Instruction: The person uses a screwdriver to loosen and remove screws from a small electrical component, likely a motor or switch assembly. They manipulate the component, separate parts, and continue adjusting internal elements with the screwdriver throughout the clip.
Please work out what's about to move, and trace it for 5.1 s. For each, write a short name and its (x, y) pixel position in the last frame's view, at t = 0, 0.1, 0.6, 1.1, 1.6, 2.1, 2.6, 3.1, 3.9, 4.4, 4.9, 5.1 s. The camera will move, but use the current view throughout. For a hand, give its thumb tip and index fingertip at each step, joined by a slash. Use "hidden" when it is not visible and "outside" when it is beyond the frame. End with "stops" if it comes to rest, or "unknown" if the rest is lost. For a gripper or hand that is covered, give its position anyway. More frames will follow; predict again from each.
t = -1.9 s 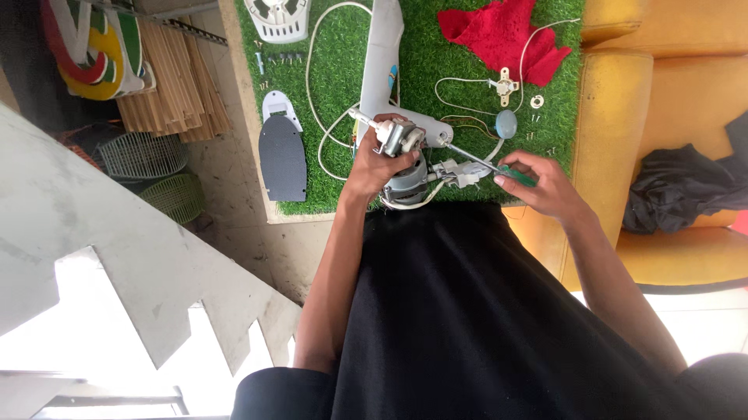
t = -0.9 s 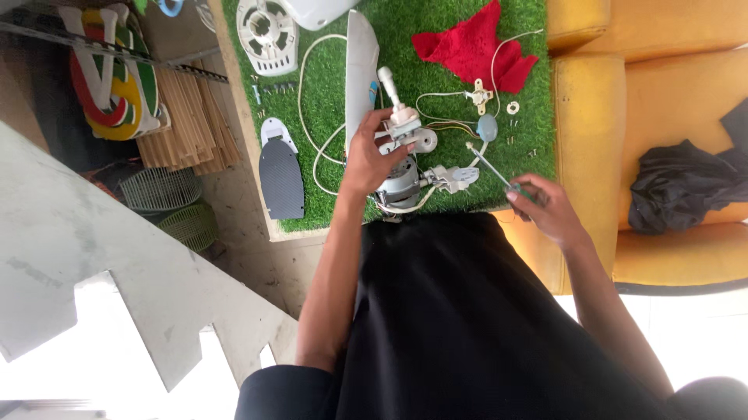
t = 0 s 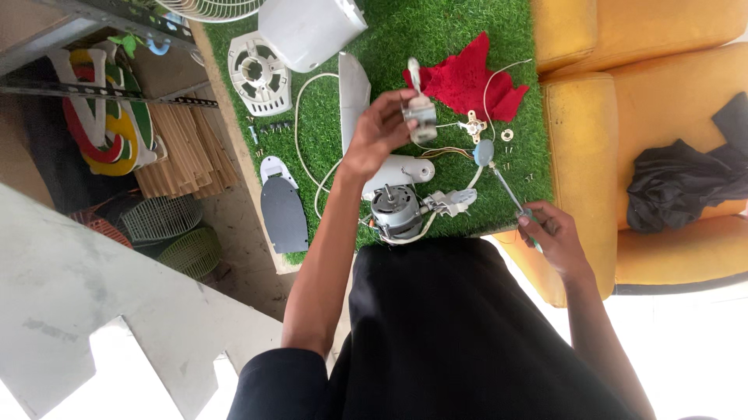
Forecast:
green-handled screwdriver: (518, 207) (521, 206) (530, 204) (510, 205) (481, 245) (451, 281) (443, 299) (490, 292) (547, 195) (550, 193) (544, 190) (542, 181)
white and metal gearbox with knob: (420, 112) (419, 90) (448, 11) (426, 55) stops
small metal screw: (491, 165) (494, 165) (513, 159) (481, 166) (441, 217) (416, 233) (410, 253) (421, 239) (452, 132) hidden hidden hidden
left hand: (416, 125)/(418, 93) (414, 102)/(415, 74) (435, 12)/outside (462, 178)/(467, 142) (435, 221)/(440, 209) (412, 246)/(427, 238) (403, 265)/(413, 250) (416, 238)/(418, 229) (449, 133)/(447, 119) (453, 40)/(454, 35) (475, 44)/(475, 37) (487, 148)/(488, 137)
right hand: (519, 219)/(519, 215) (522, 219)/(521, 214) (532, 216)/(530, 212) (510, 220)/(509, 211) (484, 262)/(482, 251) (462, 290)/(448, 296) (452, 311)/(440, 313) (501, 302)/(489, 305) (529, 199)/(535, 214) (533, 197)/(534, 215) (529, 191)/(528, 208) (527, 189)/(526, 205)

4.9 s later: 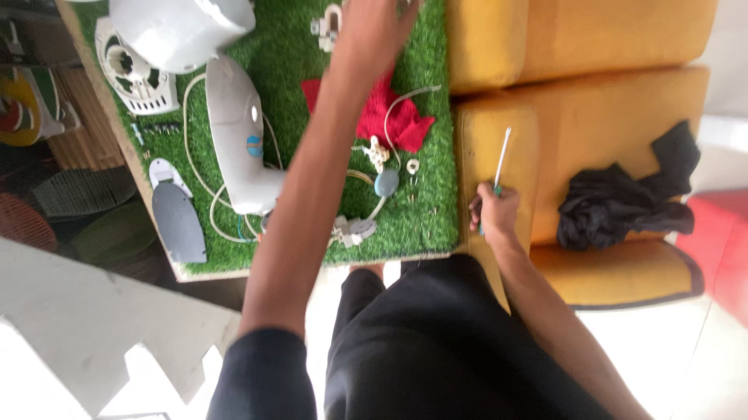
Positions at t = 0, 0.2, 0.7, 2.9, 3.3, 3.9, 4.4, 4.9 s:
green-handled screwdriver: (498, 183) (496, 174) (492, 183) (516, 186) (517, 179) (519, 177) (517, 171) (503, 173)
gray fan motor with white bracket: (345, 230) (345, 230) (345, 230) (345, 230) (345, 230) (310, 210) (326, 223) (320, 231)
left hand: (415, 14)/(415, 5) (419, 149)/(421, 137) (433, 215)/(431, 196) (358, 13)/(344, 12) (287, 226)/(273, 202) (326, 227)/(281, 209) (308, 239)/(301, 215) (295, 247)/(294, 220)
right hand: (482, 182)/(478, 201) (480, 180)/(476, 198) (476, 188)/(469, 203) (497, 187)/(491, 204) (500, 182)/(492, 199) (502, 179)/(496, 189) (500, 174)/(493, 186) (484, 181)/(479, 186)

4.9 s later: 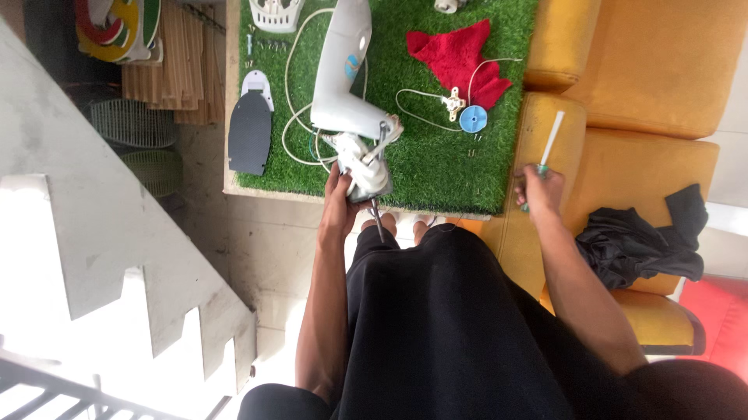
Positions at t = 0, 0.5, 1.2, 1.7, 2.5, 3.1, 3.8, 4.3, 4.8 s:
green-handled screwdriver: (543, 162) (483, 104) outside outside (484, 43) (483, 52) (482, 64) (441, 151) (441, 150)
gray fan motor with white bracket: (365, 177) (354, 178) (348, 165) (355, 161) (357, 159) (358, 163) (370, 158) (383, 154) (393, 158)
round blue cap: (473, 119) (471, 118) outside (435, 5) stops
white pull switch with cord: (453, 103) (453, 103) (453, 103) (453, 103) (475, 56) (457, 2) outside hidden hidden
left hand: (349, 174)/(347, 157) (347, 174)/(343, 157) (352, 171)/(346, 149) (360, 176)/(352, 144) (360, 174)/(354, 144) (361, 178)/(355, 146) (371, 165)/(363, 138) (371, 141)/(372, 134) (383, 144)/(378, 140)
right hand: (524, 167)/(519, 172) (472, 124)/(481, 118) (419, 1)/outside (450, 5)/outside (467, 79)/(481, 46) outside (462, 83)/(461, 72) (410, 177)/(424, 154) (414, 178)/(426, 151)

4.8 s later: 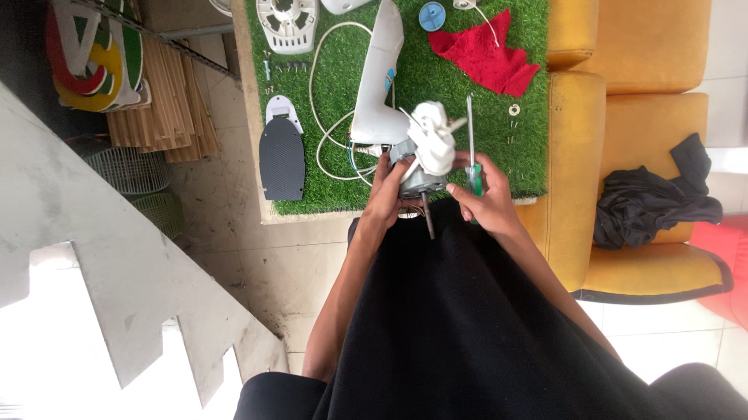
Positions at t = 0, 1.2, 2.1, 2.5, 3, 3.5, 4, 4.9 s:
green-handled screwdriver: (472, 157) (488, 153) (491, 127) (488, 134) (487, 138) (485, 153) (481, 178) (491, 214)
gray fan motor with white bracket: (418, 170) (413, 154) (429, 146) (442, 149) (436, 158) (439, 174) (436, 192) (462, 190)
left hand: (407, 158)/(392, 154) (432, 159)/(389, 148) (399, 177)/(397, 138) (410, 179)/(403, 137) (447, 191)/(417, 136) (448, 207)/(418, 156) (448, 221)/(416, 174) (435, 220)/(411, 169)
right hand: (448, 188)/(455, 160) (463, 169)/(472, 146) (508, 123)/(488, 112) (508, 119)/(484, 113) (501, 127)/(479, 117) (496, 136)/(466, 140) (458, 187)/(476, 148) (499, 183)/(470, 174)

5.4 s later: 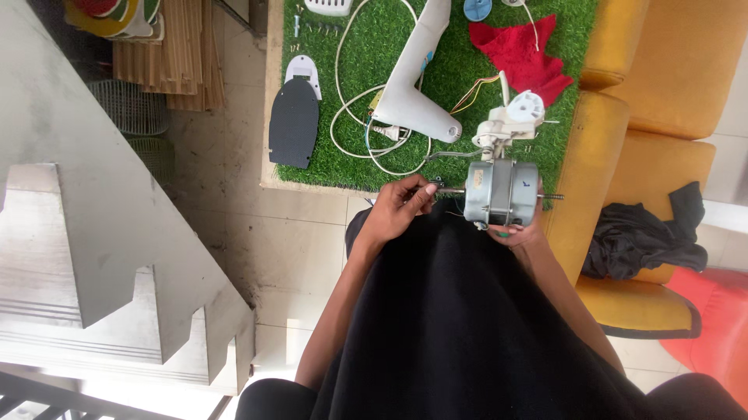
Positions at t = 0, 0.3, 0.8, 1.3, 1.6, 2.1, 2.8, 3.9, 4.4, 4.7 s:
gray fan motor with white bracket: (501, 194) (504, 180) (513, 174) (507, 175) (517, 172) (523, 174) (532, 194) (517, 213) (508, 219) (502, 218)
left hand: (434, 188)/(432, 201) (432, 177)/(424, 204) (446, 188)/(442, 177) (414, 160)/(420, 193) (438, 178)/(428, 199) (467, 192)/(450, 200) (442, 182)/(445, 176) (469, 183)/(465, 163) (478, 154)/(471, 169) (485, 158)/(467, 181)
right hand: (531, 171)/(492, 172) (506, 171)/(476, 184) (501, 168)/(478, 172) (498, 167)/(474, 161) (499, 163)/(473, 150) (503, 167)/(479, 147) (514, 179)/(489, 161) (527, 179)/(483, 170) (515, 182)/(472, 179) (512, 184)/(470, 184)

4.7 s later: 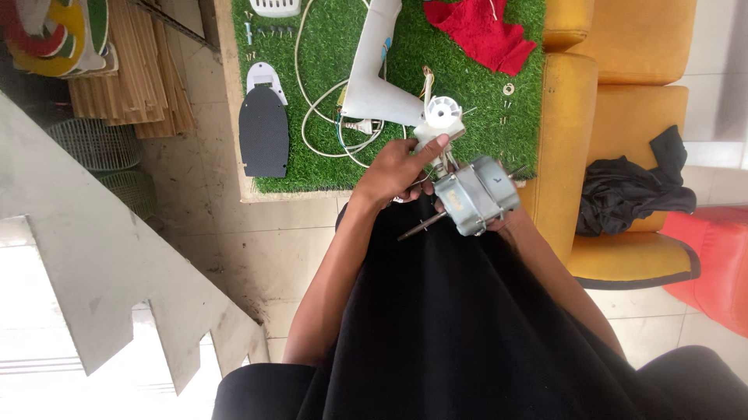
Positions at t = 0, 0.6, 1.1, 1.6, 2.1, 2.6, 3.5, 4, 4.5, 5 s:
green-handled screwdriver: hidden (477, 170) (458, 178) (461, 150) (480, 168) (490, 182) (476, 188) (475, 195) (488, 199) (510, 185)
gray fan motor with white bracket: (477, 196) (460, 214) (484, 207) (481, 193) (455, 191) (443, 183) (443, 184) (444, 184) (449, 187) (457, 169)
left hand: (444, 138)/(435, 164) (449, 154)/(431, 159) (442, 155)/(451, 144) (430, 143)/(442, 130) (424, 131)/(424, 133) (417, 129)/(412, 144) (417, 131)/(413, 152) (422, 133)/(414, 145) (428, 135)/(419, 146) (424, 132)/(426, 138)
right hand: (484, 161)/(445, 168) (473, 205)/(459, 165) (489, 173)/(451, 165) (471, 162)/(445, 160) (469, 176)/(462, 172) (490, 208)/(487, 175) (488, 203)/(472, 185) (490, 198)/(468, 186) (495, 217)/(482, 194) (518, 199)/(505, 175)

